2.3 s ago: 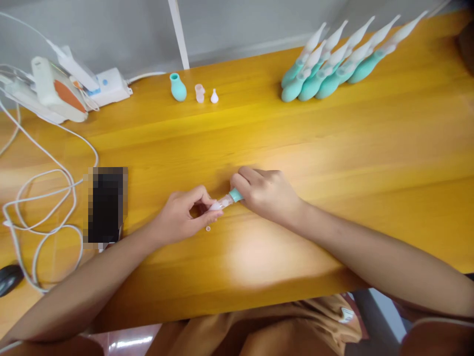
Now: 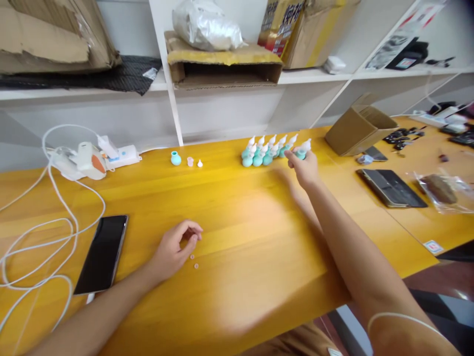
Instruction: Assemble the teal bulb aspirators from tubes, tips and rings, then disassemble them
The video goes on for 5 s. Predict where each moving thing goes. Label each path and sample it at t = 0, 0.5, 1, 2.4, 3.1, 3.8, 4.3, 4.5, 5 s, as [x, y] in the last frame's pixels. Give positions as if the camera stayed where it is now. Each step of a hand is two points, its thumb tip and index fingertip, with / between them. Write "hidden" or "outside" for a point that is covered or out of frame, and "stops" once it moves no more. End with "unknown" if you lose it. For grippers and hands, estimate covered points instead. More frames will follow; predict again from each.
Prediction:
assembled teal bulb aspirator: [303, 149] [289, 156] [288, 154] [284, 153] [280, 158] stops
white nozzle tip: [200, 163] [200, 163] [200, 163] [200, 163] [200, 163] [216, 201] [216, 210] [216, 213] [216, 224]
small clear ring: [192, 257] [192, 257] hidden hidden hidden hidden hidden hidden [203, 246]
left hand: [196, 234]/[199, 234] [196, 235]/[201, 234] [197, 237]/[202, 237] [197, 239]/[203, 239] [194, 243]/[202, 240] [193, 277]/[207, 270] [193, 274]/[202, 269] [194, 271]/[200, 270] [201, 247]/[203, 246]
right hand: [284, 152]/[293, 156] [289, 158]/[293, 157] [282, 159]/[286, 158] [279, 160]/[283, 158] [247, 162]/[241, 158] [214, 199]/[217, 199] [210, 206]/[226, 211] [213, 202]/[226, 213] [210, 211]/[217, 227]

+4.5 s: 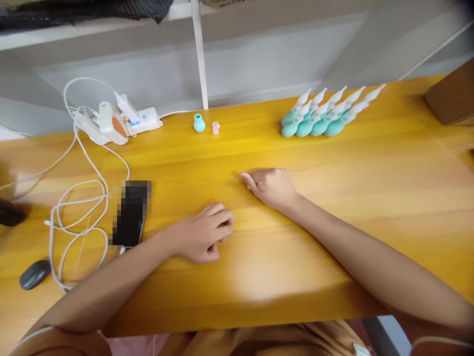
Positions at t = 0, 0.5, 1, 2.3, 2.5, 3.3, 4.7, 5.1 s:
white nozzle tip: [242, 188] [242, 199] [233, 210] [232, 219] [232, 222] [235, 220] [234, 205] [239, 206]
left hand: [214, 243]/[221, 244] [223, 221]/[225, 222] [230, 218]/[223, 218] [235, 229]/[224, 223] [236, 234]/[225, 223] [233, 228]/[227, 224] [212, 208]/[221, 205] [207, 209]/[217, 207]
right hand: [240, 175]/[253, 189] [238, 184]/[243, 203] [231, 197]/[239, 211] [228, 209]/[233, 221] [228, 213]/[231, 223] [229, 207]/[234, 224] [231, 196]/[237, 201] [240, 159]/[236, 159]

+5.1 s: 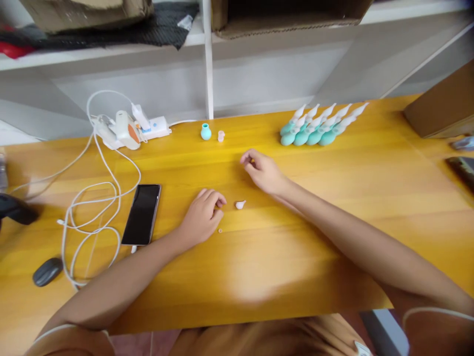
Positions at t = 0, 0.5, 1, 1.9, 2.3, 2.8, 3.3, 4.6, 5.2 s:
clear plastic tube: [221, 135] [218, 138] [230, 153] [258, 188] [258, 188] [258, 187] [267, 191] [244, 230] [245, 228]
small clear ring: [220, 230] [220, 230] [220, 230] [220, 230] [220, 230] [230, 232] [229, 228] [236, 232] [237, 231]
left hand: [213, 209]/[223, 207] [218, 220]/[226, 216] [223, 228]/[233, 227] [224, 221]/[234, 217] [222, 230]/[233, 227] [227, 231]/[230, 232] [228, 223]/[230, 222] [240, 238]/[234, 230] [240, 239]/[232, 229]
right hand: [243, 165]/[239, 165] [213, 142]/[215, 139] [246, 190]/[252, 185] [247, 200]/[247, 184] [246, 199]/[256, 187] [248, 199]/[254, 189] [253, 204]/[266, 195] [237, 248]/[243, 234] [237, 247]/[243, 233]

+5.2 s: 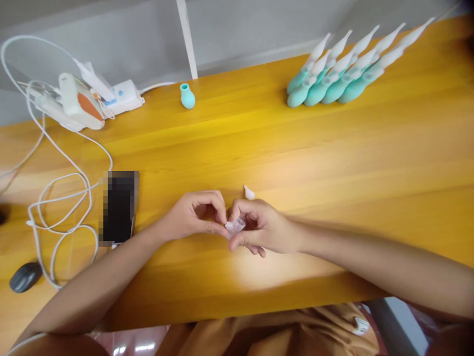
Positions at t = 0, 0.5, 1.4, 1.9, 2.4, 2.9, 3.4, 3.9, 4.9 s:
clear plastic tube: [236, 226] [236, 226] [235, 228] [236, 229] [236, 230] [236, 230] [236, 230] [236, 231] [225, 204]
left hand: [230, 239]/[221, 226] [230, 225]/[224, 222] [231, 228]/[224, 222] [232, 227]/[225, 223] [231, 227]/[225, 223] [233, 228]/[225, 223] [232, 229]/[225, 222] [236, 255]/[239, 216] [231, 215]/[227, 200]
right hand: [227, 250]/[236, 228] [227, 249]/[237, 227] [228, 252]/[236, 228] [229, 254]/[236, 229] [229, 254]/[236, 230] [230, 255]/[237, 230] [230, 256]/[236, 231] [234, 262]/[237, 235] [233, 196]/[251, 192]

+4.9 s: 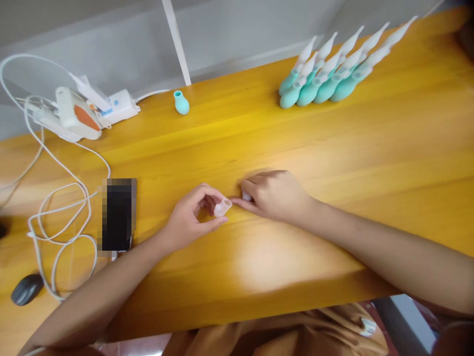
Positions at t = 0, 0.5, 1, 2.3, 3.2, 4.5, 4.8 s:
clear plastic tube: [222, 208] [227, 212] [230, 219] [230, 222] [233, 223] stops
white nozzle tip: [247, 196] [242, 198] [248, 216] [243, 218] [243, 219] stops
left hand: [228, 219]/[224, 203] [230, 222]/[230, 209] [234, 229]/[235, 217] [235, 234]/[228, 223] [237, 237]/[226, 229] [241, 240]/[230, 233] [241, 240]/[229, 231]
right hand: [230, 199]/[248, 194] [235, 216]/[241, 204] [235, 240]/[256, 216] [231, 240]/[245, 216] [235, 207]/[242, 213] [231, 205]/[239, 213] [230, 210]/[238, 212]

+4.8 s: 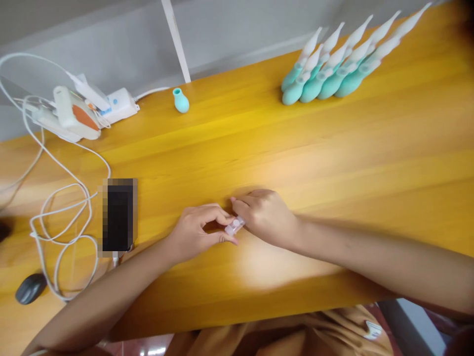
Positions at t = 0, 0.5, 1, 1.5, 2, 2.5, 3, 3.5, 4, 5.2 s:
teal bulb: [181, 102] [181, 102] [162, 108] [215, 210] [217, 199] [215, 202] [216, 206] [214, 208] [217, 211] [219, 218]
clear plastic tube: [234, 226] [240, 203] [159, 93] [247, 251] [248, 180] [237, 197] [237, 198] [237, 202] [238, 205] [238, 208]
white nozzle tip: [241, 221] [247, 198] [167, 100] [262, 257] [258, 177] [249, 193] [247, 194] [246, 199] [247, 202] [245, 203]
left hand: [242, 241]/[230, 231] [209, 204]/[214, 196] [209, 206]/[209, 207] [233, 244]/[232, 204] [219, 209]/[215, 183] [220, 209]/[216, 192] [225, 215]/[222, 200] [225, 214]/[222, 203] [229, 221]/[226, 204] [232, 228]/[230, 205]
right hand: [231, 210]/[239, 212] [222, 195]/[237, 202] [137, 114]/[144, 111] [213, 260]/[186, 242] [241, 173]/[245, 186] [248, 188]/[243, 196] [248, 187]/[249, 192] [248, 186]/[249, 195] [245, 191]/[248, 197] [243, 198]/[246, 200]

